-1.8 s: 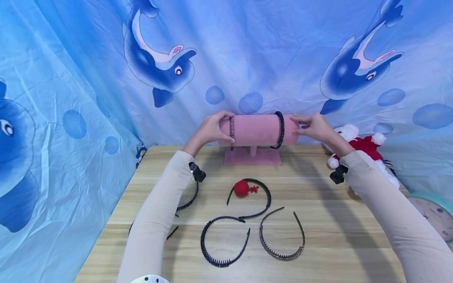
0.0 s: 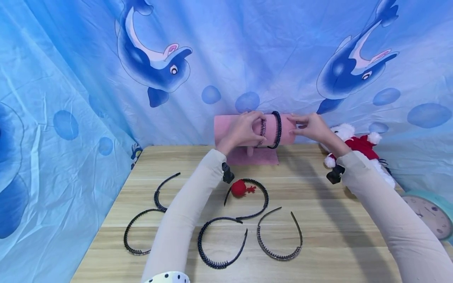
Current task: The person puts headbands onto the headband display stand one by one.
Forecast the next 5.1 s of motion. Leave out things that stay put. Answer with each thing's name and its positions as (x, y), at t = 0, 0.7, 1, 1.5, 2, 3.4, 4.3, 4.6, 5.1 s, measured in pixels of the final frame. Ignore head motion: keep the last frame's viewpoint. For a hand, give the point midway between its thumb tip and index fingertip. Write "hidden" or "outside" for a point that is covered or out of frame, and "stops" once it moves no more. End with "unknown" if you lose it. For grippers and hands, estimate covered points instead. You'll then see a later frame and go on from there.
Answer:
toothed headband with pink beads: (280, 237) (280, 237) (280, 237) (280, 237) (280, 237) (280, 237) (280, 237) (284, 234) (291, 221)
left hand: (263, 128) (263, 127) (268, 127) (271, 129) (269, 129) (262, 218) (258, 232) (262, 233) (274, 226)

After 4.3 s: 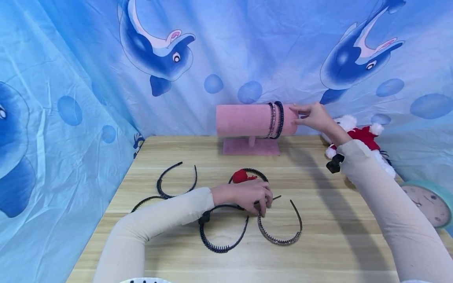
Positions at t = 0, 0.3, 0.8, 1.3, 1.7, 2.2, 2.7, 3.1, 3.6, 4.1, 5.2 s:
toothed headband with pink beads: (280, 223) (284, 220) (291, 208) (294, 194) (290, 179) (283, 162) (265, 151) (246, 149) (222, 146) (206, 144) (201, 127)
left hand: (259, 218) (262, 219) (274, 212) (281, 195) (277, 179) (267, 164) (248, 153) (229, 152) (207, 150) (192, 147) (191, 128)

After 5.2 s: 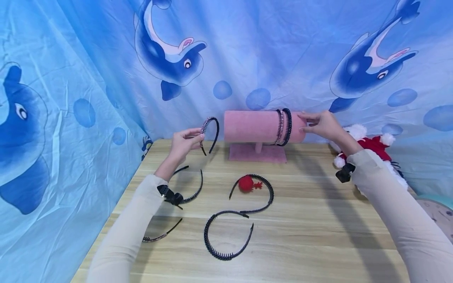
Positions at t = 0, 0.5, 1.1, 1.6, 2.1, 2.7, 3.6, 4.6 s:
toothed headband with pink beads: (209, 132) (218, 128) (224, 126) (224, 126) (227, 126) (226, 126) (227, 126) (240, 127)
left hand: (199, 132) (210, 126) (221, 125) (220, 126) (220, 126) (220, 119) (223, 118) (237, 121)

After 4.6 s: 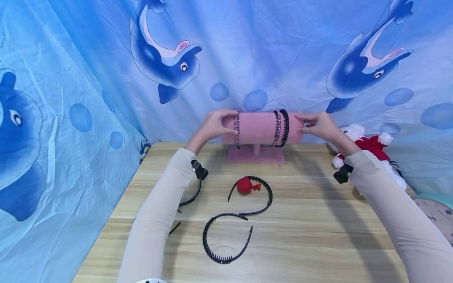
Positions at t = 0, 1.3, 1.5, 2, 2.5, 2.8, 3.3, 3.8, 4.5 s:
toothed headband with pink beads: (237, 129) (261, 128) (264, 128) (269, 128) stops
black toothed headband with ornaments: (190, 195) (190, 195) (190, 195) (190, 195) (190, 195) (190, 195) (190, 195) (190, 195) (182, 191)
left hand: (234, 123) (259, 123) (262, 123) (267, 123) unknown

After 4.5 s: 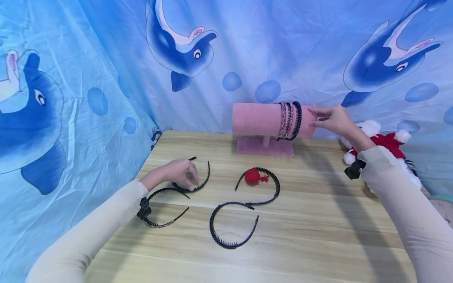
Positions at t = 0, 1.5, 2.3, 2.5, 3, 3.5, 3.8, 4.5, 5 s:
black toothed headband with ornaments: (192, 177) (197, 169) (200, 159) (201, 156) (202, 148) (206, 142) (210, 134) (223, 120) (231, 116)
left hand: (191, 187) (190, 179) (198, 162) (199, 156) (198, 141) (200, 131) (205, 123) (219, 109) (227, 106)

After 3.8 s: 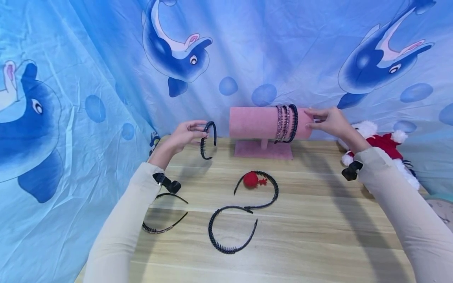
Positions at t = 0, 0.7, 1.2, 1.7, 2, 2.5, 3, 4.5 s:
black toothed headband with ornaments: (207, 138) (220, 124) (228, 120) (232, 122) (231, 122) (232, 122) (234, 122) (254, 123)
left hand: (202, 127) (216, 114) (224, 111) (226, 111) (227, 112) (226, 116) (229, 119) (251, 118)

